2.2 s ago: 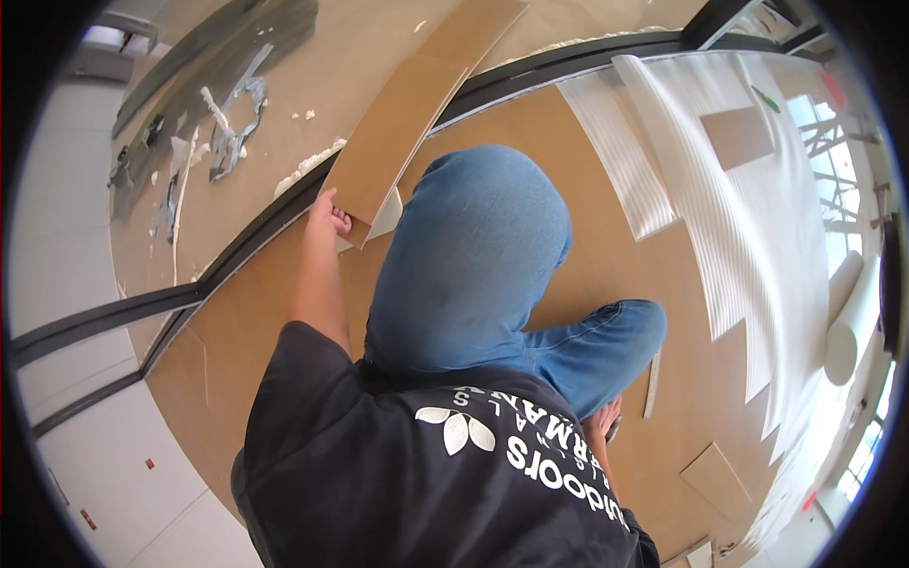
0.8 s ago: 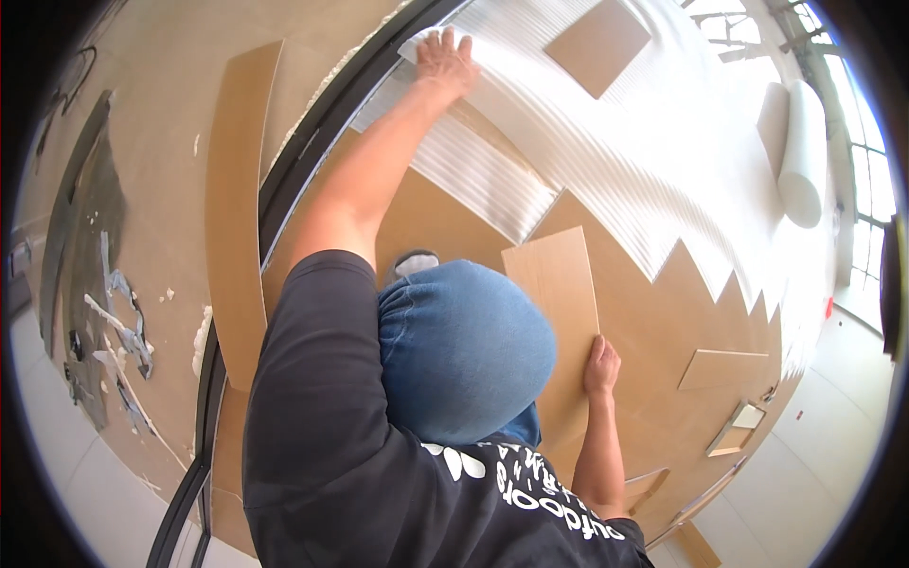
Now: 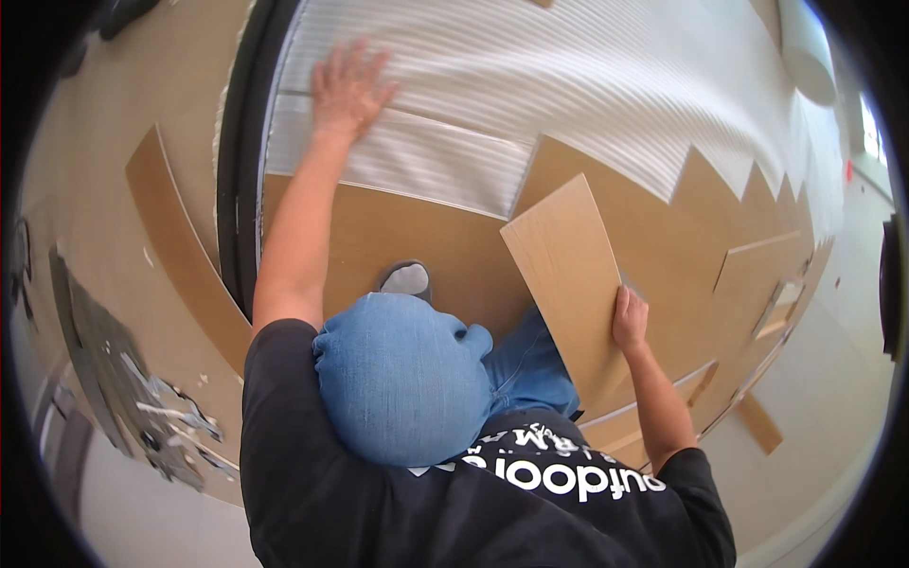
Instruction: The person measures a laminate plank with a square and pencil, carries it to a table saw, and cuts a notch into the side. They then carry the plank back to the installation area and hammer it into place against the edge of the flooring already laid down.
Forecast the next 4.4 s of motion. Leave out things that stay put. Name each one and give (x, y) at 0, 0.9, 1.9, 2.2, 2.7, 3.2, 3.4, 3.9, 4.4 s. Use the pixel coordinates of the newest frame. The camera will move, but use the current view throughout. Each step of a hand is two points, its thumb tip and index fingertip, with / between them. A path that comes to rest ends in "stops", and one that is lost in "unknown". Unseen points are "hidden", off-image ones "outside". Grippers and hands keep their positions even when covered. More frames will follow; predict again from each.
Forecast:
short wood-look laminate plank: (571, 277) (564, 283) (564, 284) (564, 280) (572, 286) (564, 281) (574, 290) (569, 286) (562, 253)
white ribbed foam underlay sheet: (582, 78) (585, 88) (616, 93) (628, 82) (623, 79) (618, 77) (606, 83) (595, 81) (577, 117)
left hand: (388, 85)/(389, 53) (511, 156)/(526, 128) (384, 93)/(375, 61) (380, 92)/(372, 62) unknown
right hand: (624, 286)/(618, 297) (620, 290)/(616, 303) (620, 292)/(615, 301) (617, 287)/(613, 295) (617, 293)/(613, 300) (618, 287)/(617, 297) (624, 293)/(619, 303) (623, 290)/(618, 300) (628, 239)/(627, 251)

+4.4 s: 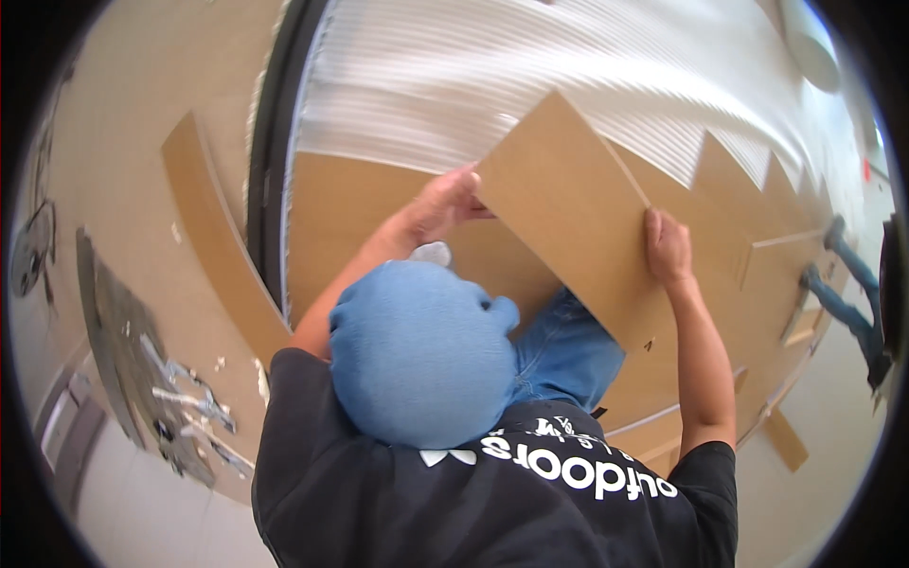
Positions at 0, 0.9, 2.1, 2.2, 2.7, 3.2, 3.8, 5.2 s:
short wood-look laminate plank: (582, 220) (450, 110) (451, 125) (447, 122) (449, 126) (433, 130) stops
left hand: (472, 171)/(505, 168) (370, 114)/(380, 109) (375, 102)/(362, 82) (376, 87)/(360, 64) (386, 75)/(367, 59) (427, 71)/(408, 59) (422, 72)/(404, 63) (430, 75)/(411, 68)
right hand: (648, 210)/(649, 225) (566, 173)/(568, 167) (542, 166)/(543, 169) (540, 165)/(542, 168) (540, 160)/(548, 168) (541, 172)/(557, 164) (538, 162)/(544, 166) (550, 165)/(550, 169)

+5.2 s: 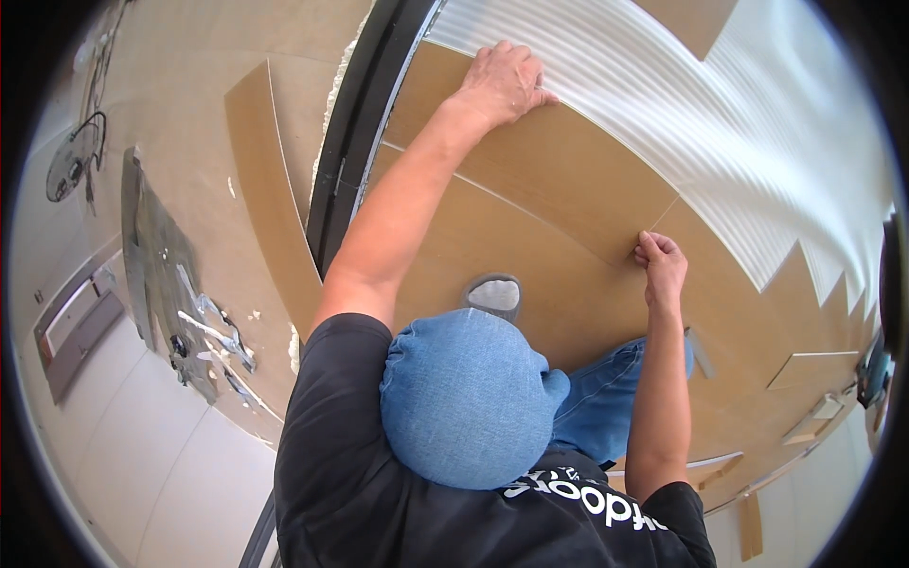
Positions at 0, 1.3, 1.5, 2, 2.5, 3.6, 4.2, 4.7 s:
short wood-look laminate plank: (543, 159) (562, 165) (565, 170) (535, 164) (548, 158) (550, 164) (560, 160) (542, 155)
left hand: (552, 98)/(532, 81) (560, 89)/(532, 82) (565, 90)/(537, 84) (568, 92)/(549, 92) (569, 93)/(553, 89) (532, 65)/(518, 64) (504, 112)/(524, 70) (492, 110)/(513, 69)
right hand: (644, 232)/(643, 235) (634, 230)/(634, 234) (640, 229)/(640, 234) (644, 230)/(646, 237) (649, 226)/(653, 232) (648, 243)/(646, 245) (649, 408)/(656, 415) (658, 409)/(648, 418)

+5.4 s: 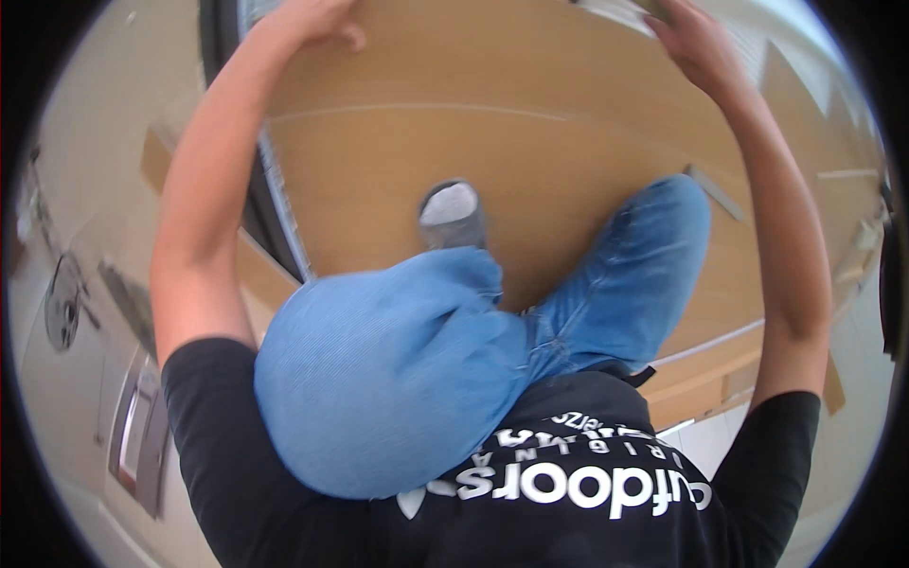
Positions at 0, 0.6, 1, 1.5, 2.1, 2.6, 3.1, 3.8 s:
short wood-look laminate plank: (433, 50) (453, 51) (453, 57) (449, 56) (443, 54) (403, 44) (401, 50) (421, 38)
left hand: (350, 46)/outside (360, 43)/outside (357, 42)/outside (367, 42)/outside (374, 36)/outside (312, 49)/outside (314, 52)/(312, 1) (329, 33)/outside
right hand: (645, 16)/outside outside outside outside outside outside outside outside

